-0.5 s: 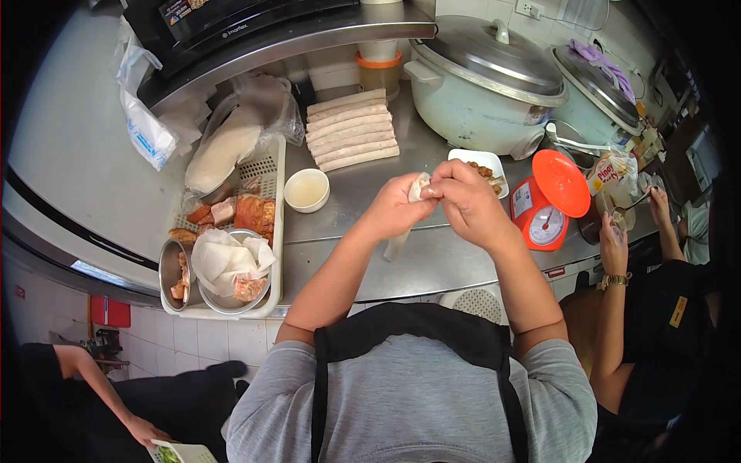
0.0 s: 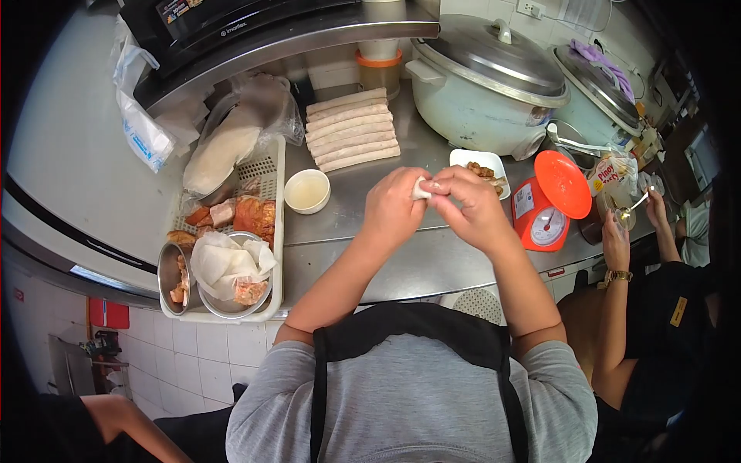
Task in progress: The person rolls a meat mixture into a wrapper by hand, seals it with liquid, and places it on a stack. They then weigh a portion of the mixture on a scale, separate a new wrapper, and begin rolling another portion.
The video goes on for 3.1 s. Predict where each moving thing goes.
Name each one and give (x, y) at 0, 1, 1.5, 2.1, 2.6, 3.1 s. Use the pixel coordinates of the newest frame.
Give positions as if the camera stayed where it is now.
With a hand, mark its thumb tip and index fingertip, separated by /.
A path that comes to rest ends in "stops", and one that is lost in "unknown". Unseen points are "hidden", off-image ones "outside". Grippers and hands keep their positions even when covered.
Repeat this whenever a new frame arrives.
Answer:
filled spring roll: (418, 193) (390, 195) (350, 136) (313, 120) (276, 135) hidden
thin crumpled white wrapper: (227, 262) (227, 262) (227, 262) (227, 262) (233, 255) (239, 180)
left hand: (428, 191)/(425, 178) (409, 186)/(407, 185) (245, 185)/(261, 168) (213, 278)/(201, 266) (224, 292)/(213, 265) (261, 220)/(225, 194)
right hand: (434, 198)/(431, 190) (408, 207)/(395, 185) (362, 151)/(357, 138) (320, 129)/(309, 118) (253, 232)/(252, 228) (212, 126)/(221, 130)

